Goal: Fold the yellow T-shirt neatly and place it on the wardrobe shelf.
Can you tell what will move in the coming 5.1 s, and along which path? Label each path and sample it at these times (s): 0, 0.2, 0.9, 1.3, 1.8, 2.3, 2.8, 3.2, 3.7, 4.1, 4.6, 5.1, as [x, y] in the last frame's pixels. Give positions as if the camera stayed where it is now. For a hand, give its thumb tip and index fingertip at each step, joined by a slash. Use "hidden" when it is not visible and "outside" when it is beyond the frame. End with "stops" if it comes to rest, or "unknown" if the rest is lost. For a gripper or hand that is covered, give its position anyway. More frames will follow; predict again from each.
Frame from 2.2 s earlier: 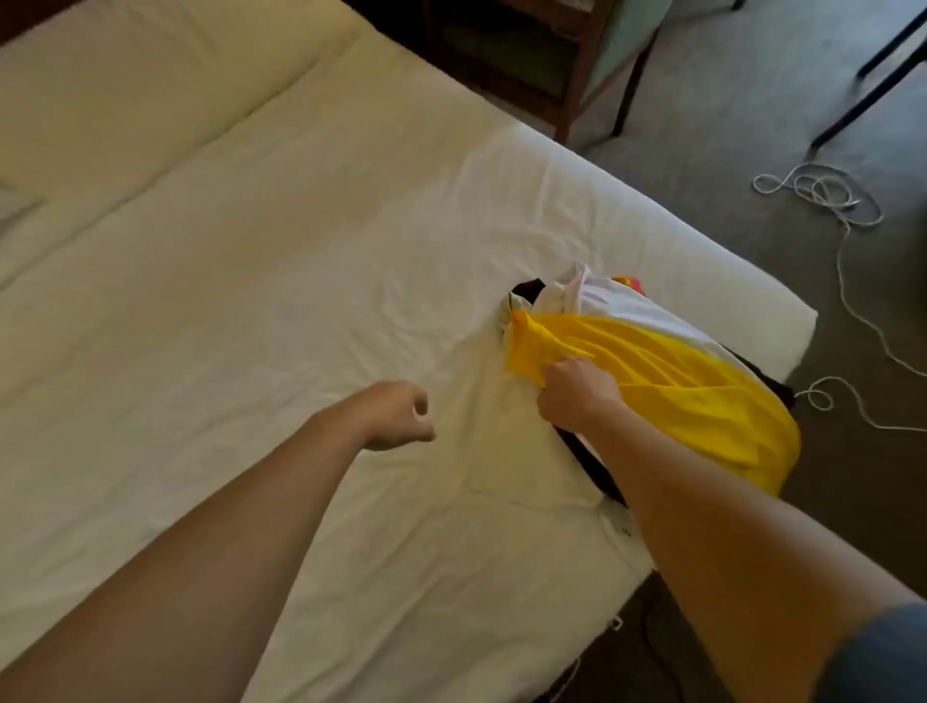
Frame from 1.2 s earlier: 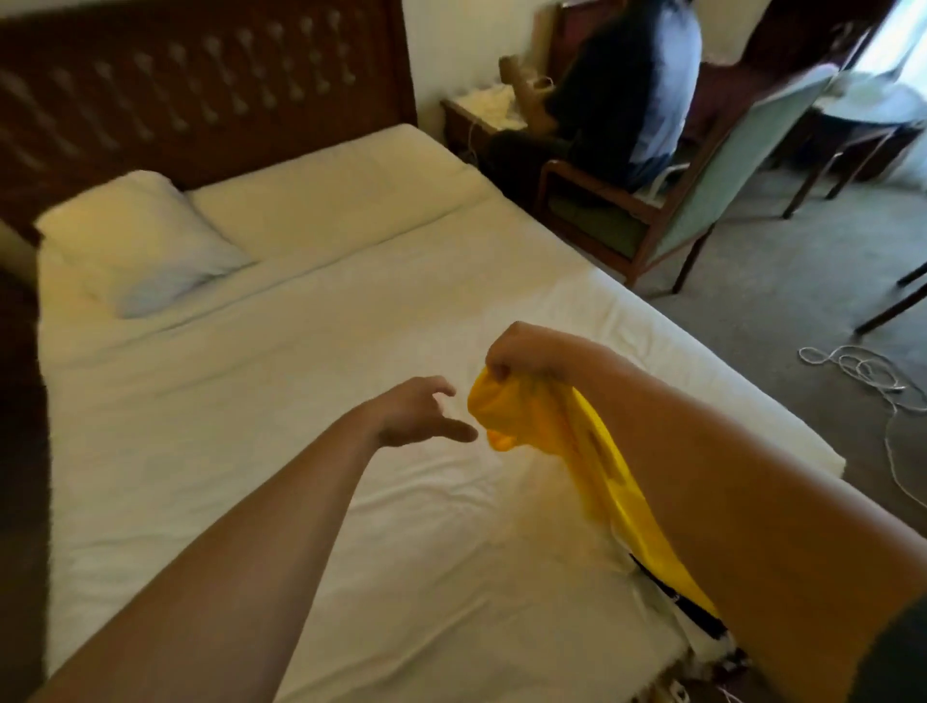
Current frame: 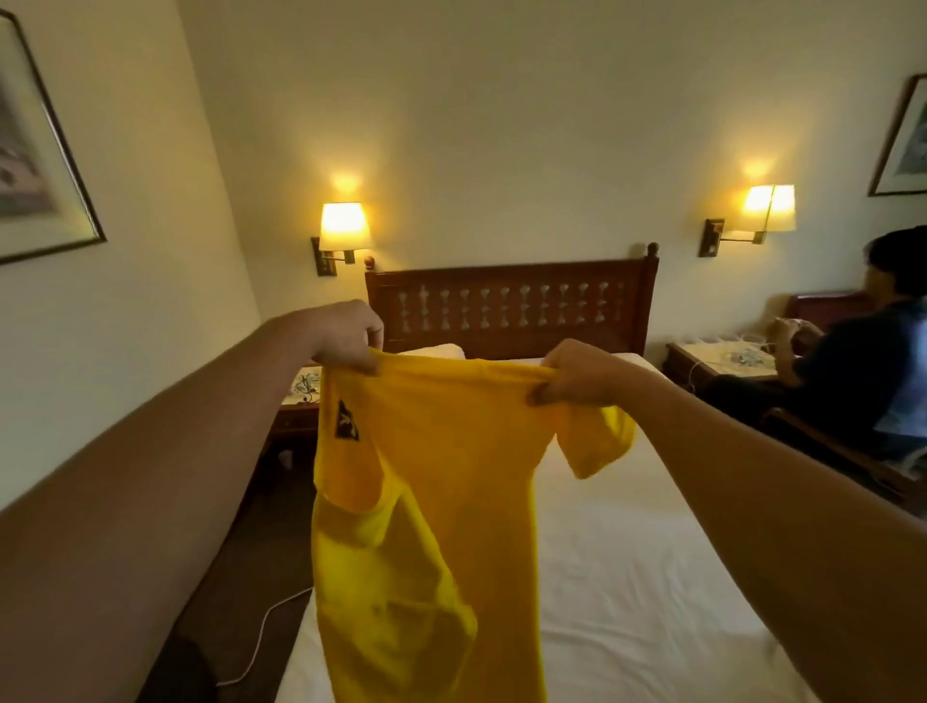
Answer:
yellow T-shirt: [442, 522] [448, 518] [442, 428] [412, 424] [460, 487] [537, 462] [544, 519] [560, 508] [535, 428] [494, 366] [500, 576] [508, 633]
left hand: [381, 366]/[381, 358] [445, 407]/[441, 371] [457, 254]/[478, 259] [405, 223]/[422, 233] [373, 303]/[383, 308] [493, 368]/[492, 369] [468, 419]/[468, 423] [423, 431]/[418, 440] [399, 360]/[407, 366] [372, 318]/[385, 309] outside outside
right hand: [528, 400]/[540, 397] [468, 349]/[496, 349] [482, 374]/[466, 355] [481, 328]/[465, 333] [505, 355]/[506, 368] [497, 359]/[520, 360] [620, 494]/[634, 498] [674, 477]/[670, 479] [624, 375]/[622, 388] [615, 361]/[608, 360] [639, 672]/[636, 659] outside

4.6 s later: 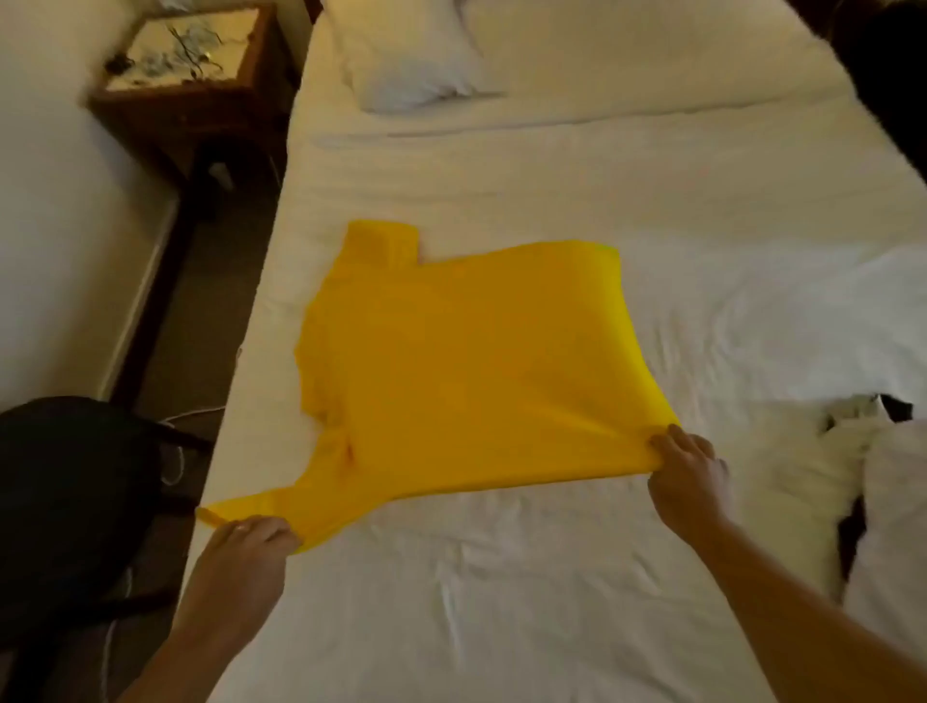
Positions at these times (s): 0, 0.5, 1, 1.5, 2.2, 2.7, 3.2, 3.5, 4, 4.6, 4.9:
yellow T-shirt: [463, 370] [475, 410] [492, 404] [477, 416] [426, 422] [423, 422] [416, 415] [406, 427] [376, 423] [390, 423] [414, 423]
left hand: [270, 560]/[284, 560] [495, 580]/[498, 538] [517, 543]/[516, 536] [496, 532]/[487, 531] [296, 523]/[284, 549] [288, 623]/[283, 635] [283, 472]/[283, 499] [301, 436]/[291, 451] [276, 445]/[268, 467] [278, 552]/[254, 590] [292, 613]/[258, 634]
right hand: [658, 479]/[655, 456] [675, 558]/[676, 530] [666, 546]/[669, 554] [672, 573]/[670, 591] [370, 554]/[369, 548] [372, 612]/[382, 618] [373, 455]/[377, 457] [321, 371]/[316, 355] [305, 355]/[297, 345] [362, 516]/[371, 502] [376, 603]/[374, 612]

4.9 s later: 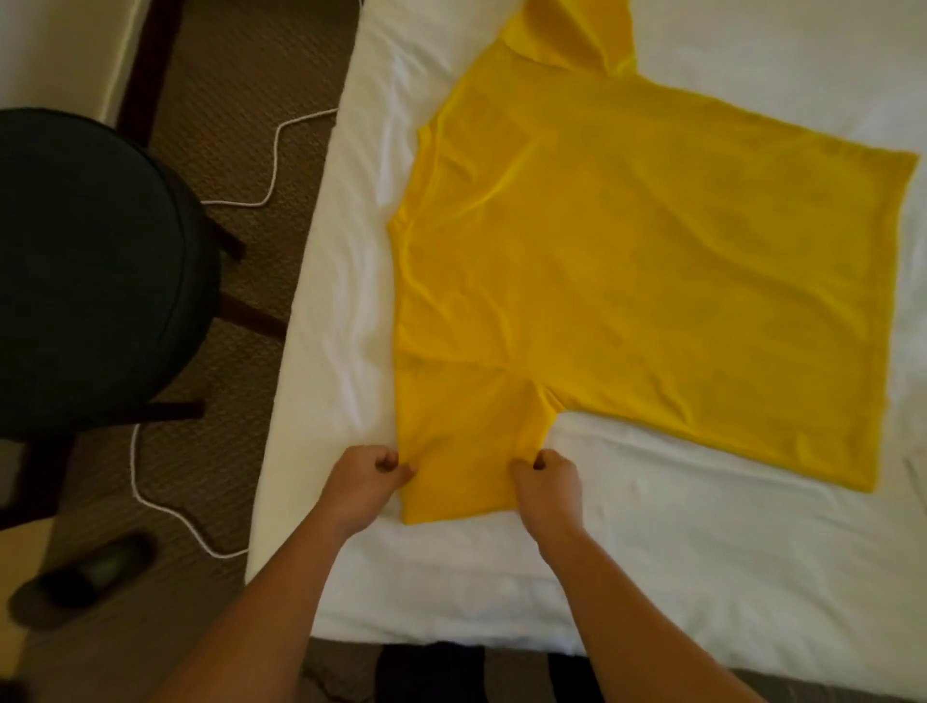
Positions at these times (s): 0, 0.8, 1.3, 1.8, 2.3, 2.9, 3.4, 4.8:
yellow T-shirt: [623, 261] [656, 270] [659, 262] [657, 241] [663, 211] [662, 205] [665, 196] [667, 186]
left hand: [416, 461]/[384, 478] [540, 423]/[555, 403] [530, 426]/[554, 416] [544, 346]/[561, 358] [578, 237]/[594, 248] [588, 196]/[599, 204] [675, 301]/[665, 249] [491, 157]/[452, 146]
right hand: [521, 469]/[527, 480] [845, 504]/[844, 485] [830, 480]/[816, 466] [883, 422]/[851, 412] [865, 325]/[844, 320] [871, 286]/[862, 289] [764, 306]/[766, 278] [575, 156]/[597, 144]

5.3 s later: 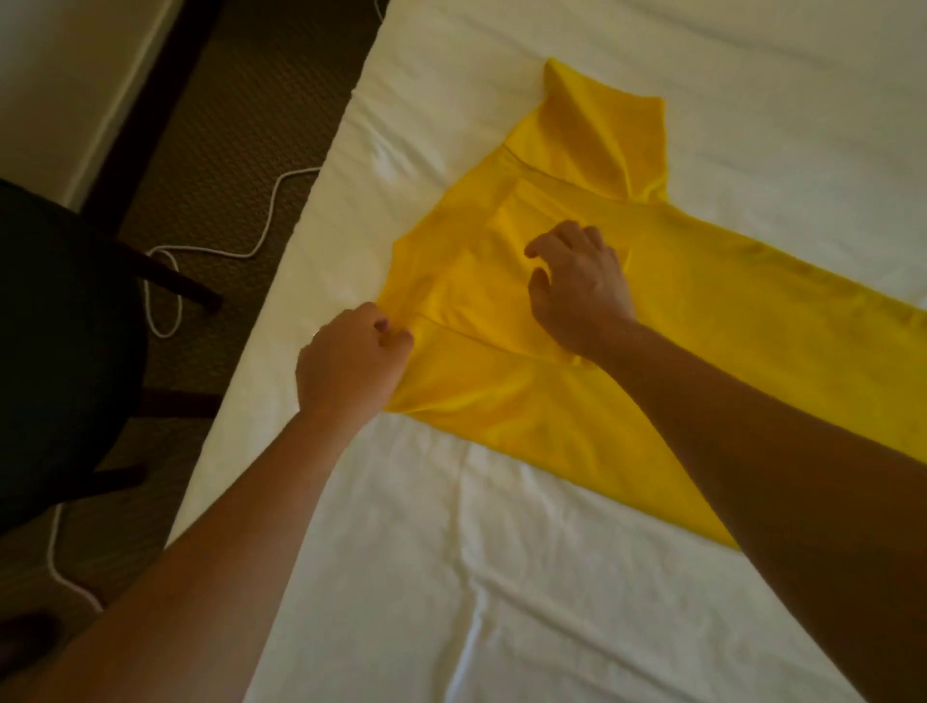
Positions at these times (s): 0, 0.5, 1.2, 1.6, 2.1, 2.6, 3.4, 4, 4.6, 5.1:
yellow T-shirt: [666, 333] [631, 338] [638, 371] [647, 355] [677, 356] [661, 365] [652, 363] [637, 353] [656, 358] [619, 523]
left hand: [402, 327]/[392, 330] [365, 364]/[362, 373] [447, 372]/[425, 309] [449, 370]/[426, 307] [413, 375]/[414, 310] [380, 372]/[393, 354] [440, 414]/[449, 373] [486, 464]/[520, 407] [467, 443]/[510, 418] [418, 655]/[470, 609]
right hand: [540, 275]/[530, 248] [496, 281]/[499, 241] [522, 259]/[524, 221] [551, 205]/[540, 186] [591, 423]/[593, 412] [615, 478]/[608, 468] [609, 431]/[617, 409] [720, 563]/[730, 500] [870, 595]/[854, 528] outside

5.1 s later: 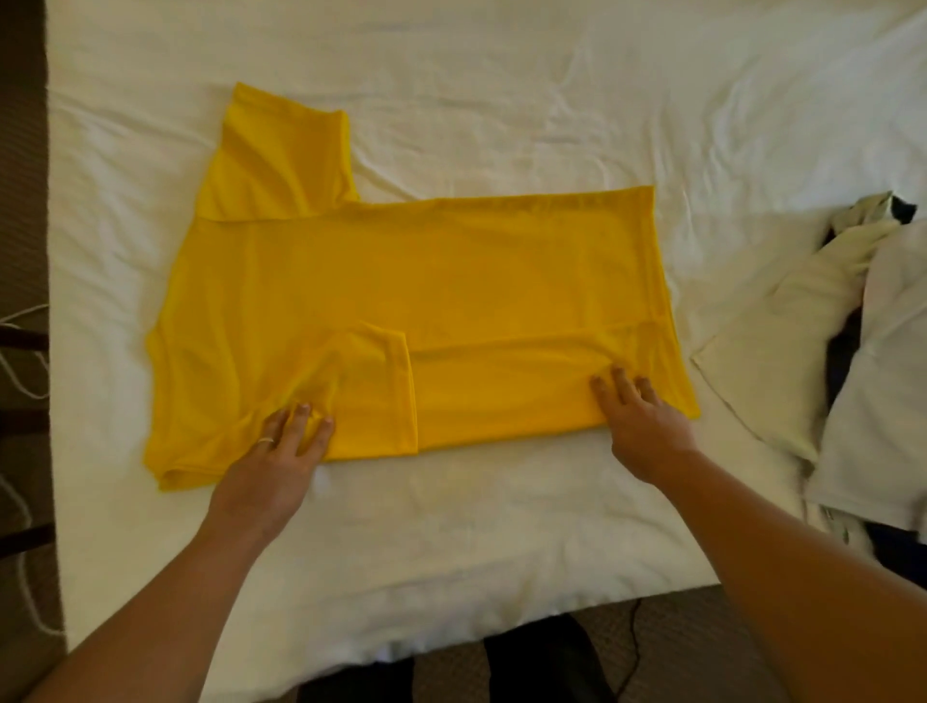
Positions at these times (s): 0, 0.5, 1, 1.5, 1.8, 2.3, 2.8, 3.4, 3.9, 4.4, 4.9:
yellow T-shirt: [406, 326] [405, 322] [408, 336] [420, 339] [412, 358] [420, 365] [430, 367] [404, 368] [389, 373] [355, 371] [372, 375]
left hand: [283, 472]/[318, 431] [356, 302]/[340, 304] [357, 241]/[368, 205] [341, 263]/[339, 248] [348, 334]/[339, 342] [386, 365]/[359, 376] [485, 349]/[462, 294] [432, 351]/[428, 328] [230, 399]/[200, 369] [189, 357]/[234, 374] [218, 432]/[226, 453]
right hand: [615, 425]/[600, 374] [592, 278]/[591, 274] [582, 217]/[579, 190] [644, 268]/[633, 261] [655, 332]/[649, 333] [658, 340]/[663, 351] [548, 333]/[558, 291] [510, 307]/[518, 293] [337, 264]/[346, 252] [240, 443]/[267, 465] [339, 429]/[337, 439]

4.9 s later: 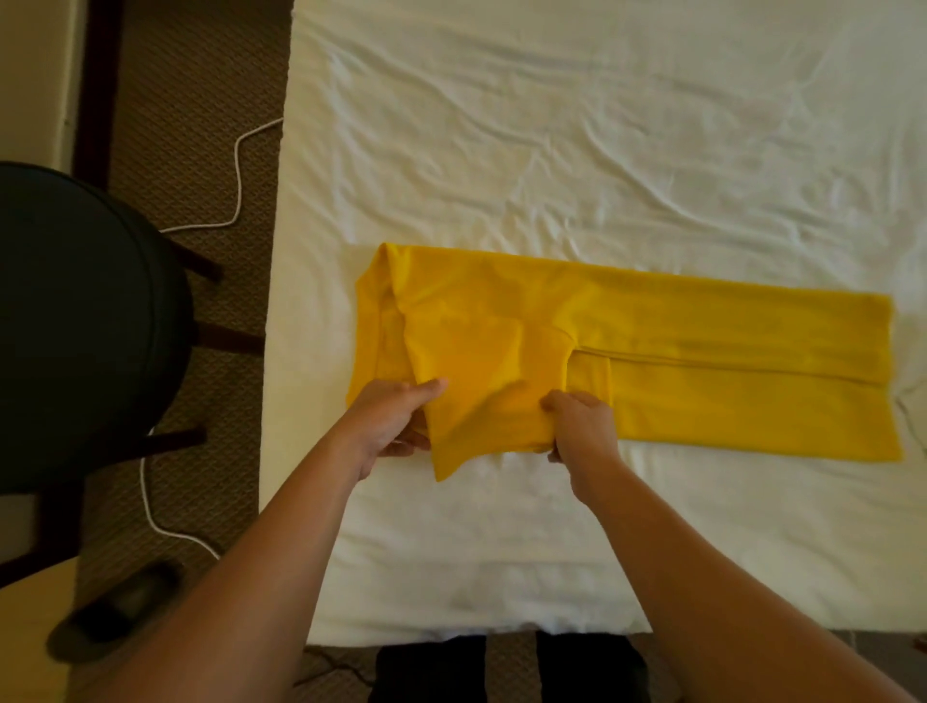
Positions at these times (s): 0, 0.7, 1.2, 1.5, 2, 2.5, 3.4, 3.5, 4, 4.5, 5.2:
yellow T-shirt: [608, 355] [599, 355] [604, 357] [607, 356] [619, 353] [615, 349] [625, 354] [625, 354] [625, 354] [645, 358] [653, 357]
left hand: [448, 383]/[442, 404] [400, 259]/[372, 245] [422, 320]/[414, 305] [427, 311]/[412, 303] [436, 276]/[420, 266] [426, 248]/[423, 251] [592, 393]/[581, 354] [634, 416]/[631, 381] [792, 463]/[809, 454] [860, 458]/[853, 465] [878, 455]/[879, 454]
right hand: [549, 402]/[549, 411] [416, 420]/[434, 415] [436, 456]/[435, 441] [529, 381]/[529, 388] [606, 282]/[595, 269] [599, 277]/[598, 268] [670, 338]/[674, 311] [719, 345]/[724, 317] [850, 350]/[848, 327] [852, 326]/[854, 288] [870, 304]/[875, 300]

